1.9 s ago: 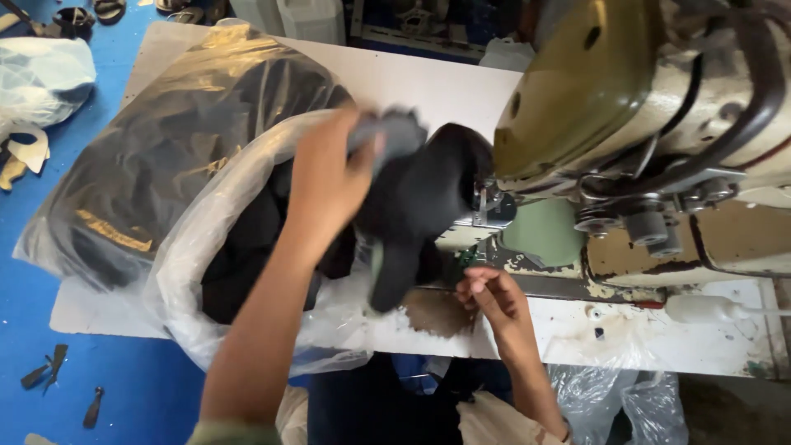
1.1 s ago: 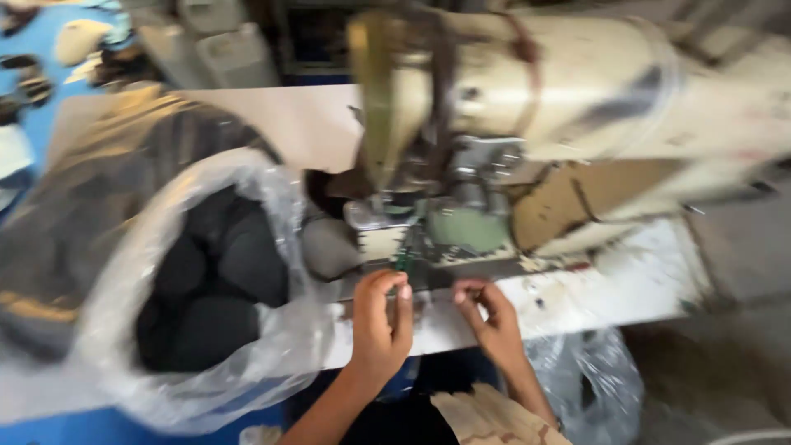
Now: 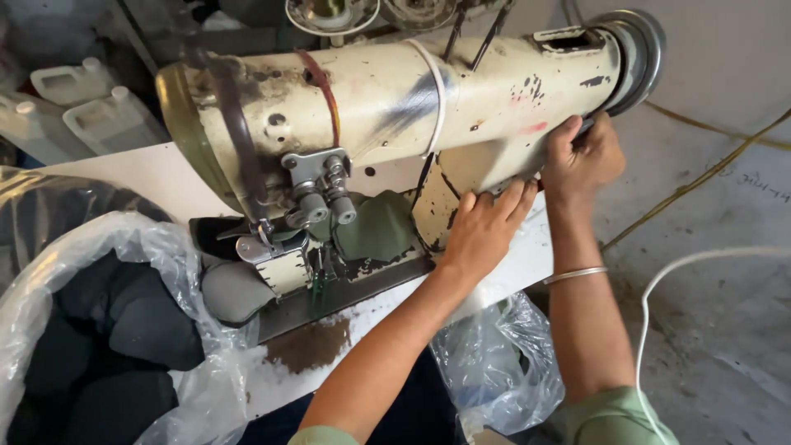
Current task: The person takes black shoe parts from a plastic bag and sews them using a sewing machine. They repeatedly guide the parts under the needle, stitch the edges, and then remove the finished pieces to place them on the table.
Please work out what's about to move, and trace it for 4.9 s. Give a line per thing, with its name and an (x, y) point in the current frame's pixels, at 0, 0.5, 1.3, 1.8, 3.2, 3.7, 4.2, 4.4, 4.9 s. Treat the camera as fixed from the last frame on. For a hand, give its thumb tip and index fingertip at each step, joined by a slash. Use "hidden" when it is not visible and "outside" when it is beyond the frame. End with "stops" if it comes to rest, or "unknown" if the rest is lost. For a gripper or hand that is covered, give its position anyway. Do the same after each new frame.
black shoe part: hidden hidden hidden (116, 360) (286, 411) (374, 349) (298, 402) (289, 406) (282, 410)
green and grey lining piece: (374, 226) (374, 226) (370, 239) (405, 283) (294, 372) outside (300, 380) (294, 380) (296, 388)
left hand: (509, 211)/(532, 181) (514, 202)/(535, 178) (206, 443)/(189, 438) (124, 375)/(76, 376) (269, 429)/(272, 400) outside/(206, 417) (237, 434)/(261, 391) (254, 436)/(263, 398) (264, 429)/(255, 407)
right hand: (569, 113)/(580, 132) (591, 104)/(583, 127) (380, 230)/(388, 203) (422, 289)/(431, 272) (339, 400)/(336, 392) (401, 376)/(385, 353) (347, 396)/(345, 394) (342, 397)/(344, 394) (342, 408)/(351, 388)

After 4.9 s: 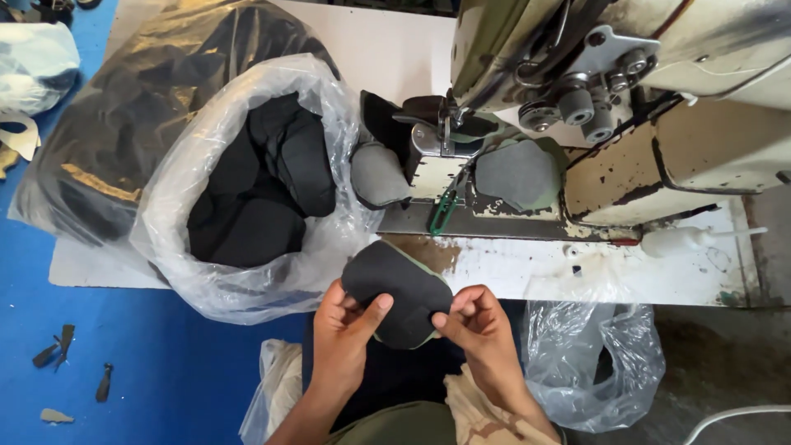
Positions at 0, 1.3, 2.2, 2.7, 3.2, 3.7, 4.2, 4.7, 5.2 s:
black shoe part: (395, 293) (399, 289) (404, 190) (406, 130) (396, 124) (389, 108) (384, 126) (390, 128) (390, 140)
green and grey lining piece: (418, 279) (421, 290) (434, 196) (424, 170) (399, 180) (413, 172) (428, 164) (440, 155) hidden
left hand: (385, 299)/(380, 278) (389, 302)/(354, 256) (425, 216)/(417, 182) (410, 173)/(413, 133) (391, 162)/(408, 129) (392, 149)/(406, 114) (408, 159)/(405, 127) (423, 160)/(412, 134) (417, 175)/(406, 152)
right hand: (441, 319)/(454, 306) (444, 320)/(447, 297) (457, 227)/(461, 203) (693, 223)/(703, 221) unknown

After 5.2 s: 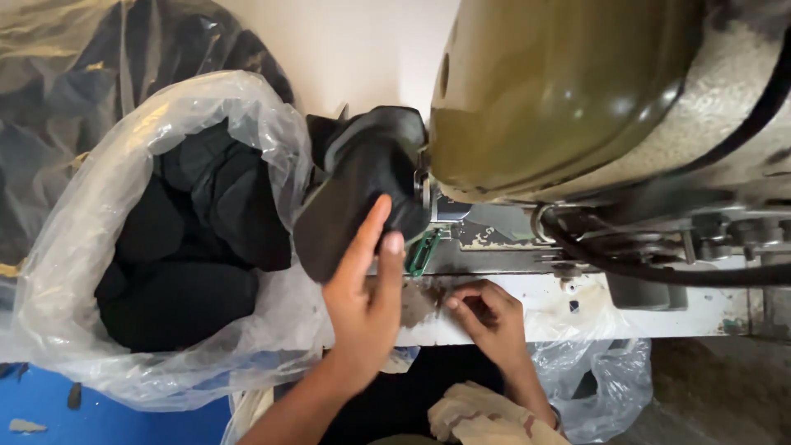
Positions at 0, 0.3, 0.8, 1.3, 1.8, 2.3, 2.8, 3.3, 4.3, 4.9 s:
black shoe part: (356, 204) (352, 214) (366, 216) (354, 168) (373, 165) stops
black shoe part: hidden hidden hidden hidden (155, 305) (160, 329) (428, 378) (412, 379) (373, 381) (373, 380)
green and grey lining piece: hidden hidden hidden hidden (511, 183) (469, 316) (397, 437) (390, 435) (403, 387) (404, 387)
left hand: (397, 240)/(381, 204) (410, 260)/(379, 214) (466, 265)/(401, 211) (383, 231)/(373, 189) (291, 354)/(291, 340) (156, 344)/(145, 323) outside/(387, 408) (361, 404)/(388, 386) (360, 414)/(356, 364) (365, 415)/(358, 362)
right hand: (453, 302)/(458, 296) (600, 300)/(624, 290) (771, 245)/outside (742, 252)/(774, 245) (521, 207)/(526, 184) (482, 328)/(506, 284) (407, 423)/(409, 365) (421, 402)/(407, 380) (431, 408)/(435, 371) (432, 403)/(428, 373)

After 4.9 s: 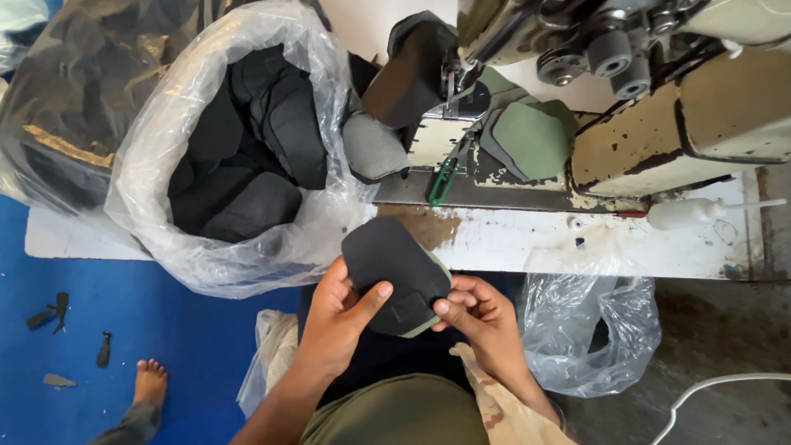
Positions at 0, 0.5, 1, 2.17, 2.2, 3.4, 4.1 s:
black shoe part: (394, 276) (398, 271) (405, 229) (399, 96) (396, 92) (375, 95) (385, 76)
green and grey lining piece: (420, 284) (423, 281) (436, 223) (414, 92) (412, 89) (437, 85) (457, 57)
left hand: (388, 289)/(384, 251) (385, 286)/(347, 229) (423, 260)/(426, 230) (401, 144)/(417, 99) (397, 141)/(415, 97) (410, 145)/(399, 105) (431, 107)/(412, 74)
right hand: (444, 306)/(441, 284) (443, 306)/(445, 283) (457, 271)/(462, 247) unknown

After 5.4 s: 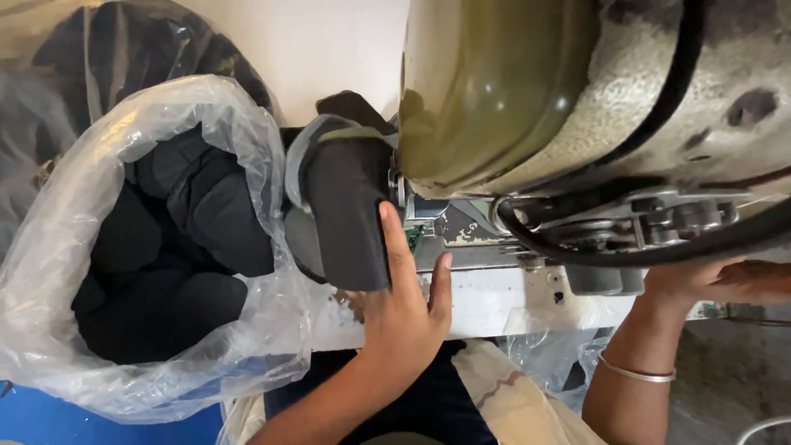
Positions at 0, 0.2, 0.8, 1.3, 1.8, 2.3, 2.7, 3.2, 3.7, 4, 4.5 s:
chain of sewn black and grey shoe parts: (321, 130) (321, 130) (347, 80) (336, 78) stops
black shoe part: (350, 213) (350, 201) (358, 171) stops
green and grey lining piece: (352, 132) (358, 126) (375, 96) (375, 96) hidden hidden hidden hidden hidden hidden hidden
black shoe part: hidden hidden hidden (179, 297) (158, 317) (191, 332) (396, 384) (373, 369) (358, 366) (361, 372) (358, 373)
green and grey lining piece: hidden hidden hidden (501, 193) (493, 296) (455, 324) (357, 350) (335, 387) (386, 365) stops
left hand: (445, 260)/(380, 210) (430, 257)/(378, 203) (360, 151)/(363, 120) (360, 283)/(355, 257) (217, 329)/(127, 300) (182, 379)/(165, 366) (363, 430)/(377, 393) (349, 413)/(333, 367) (343, 414)/(295, 341) (356, 405)/(305, 335) (354, 408)/(304, 332)
right hand: (734, 231)/(786, 225) (721, 234)/outside (518, 228)/(518, 209) (545, 207)/(558, 198) (515, 307)/(517, 295) (464, 339)/(475, 309) (419, 380)/(416, 352) (414, 390)/(402, 368) (414, 391)/(391, 384) (418, 388)/(418, 388) (419, 398)/(420, 362)

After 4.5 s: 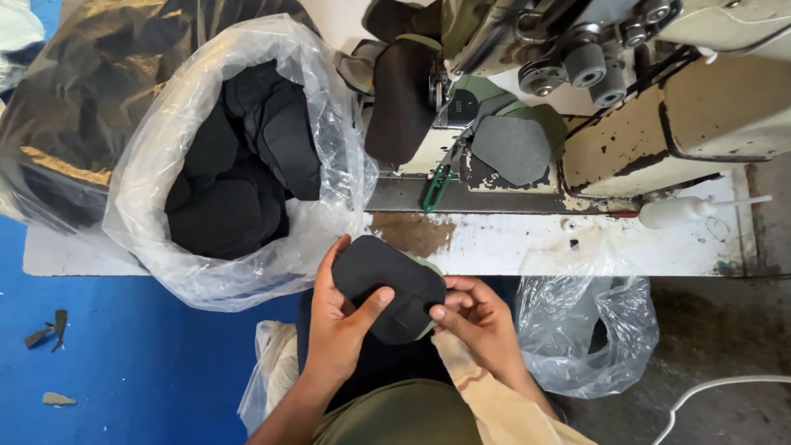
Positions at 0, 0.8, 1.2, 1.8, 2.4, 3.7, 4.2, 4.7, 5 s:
black shoe part: (388, 288) (392, 281) (400, 276) (410, 178) (392, 123) (373, 120) (368, 126) (373, 132) (373, 139)
green and grey lining piece: (415, 279) (420, 279) (428, 281) (438, 161) (410, 160) (426, 148) (432, 133) (415, 86) (404, 87)
left hand: (387, 292)/(348, 238) (405, 312)/(407, 291) (416, 311)/(417, 280) (433, 196)/(420, 149) (396, 156)/(404, 104) (399, 153)/(395, 110) (416, 140)/(398, 109) (408, 146)/(395, 119) (405, 161)/(388, 128)
right hand: (440, 312)/(442, 284) (441, 314)/(442, 290) (453, 306)/(453, 285) (464, 198)/(468, 176) (696, 168)/(716, 166) (465, 242)/(471, 239) (463, 237)/(470, 235) (464, 239)/(471, 238) (500, 234)/(507, 221)

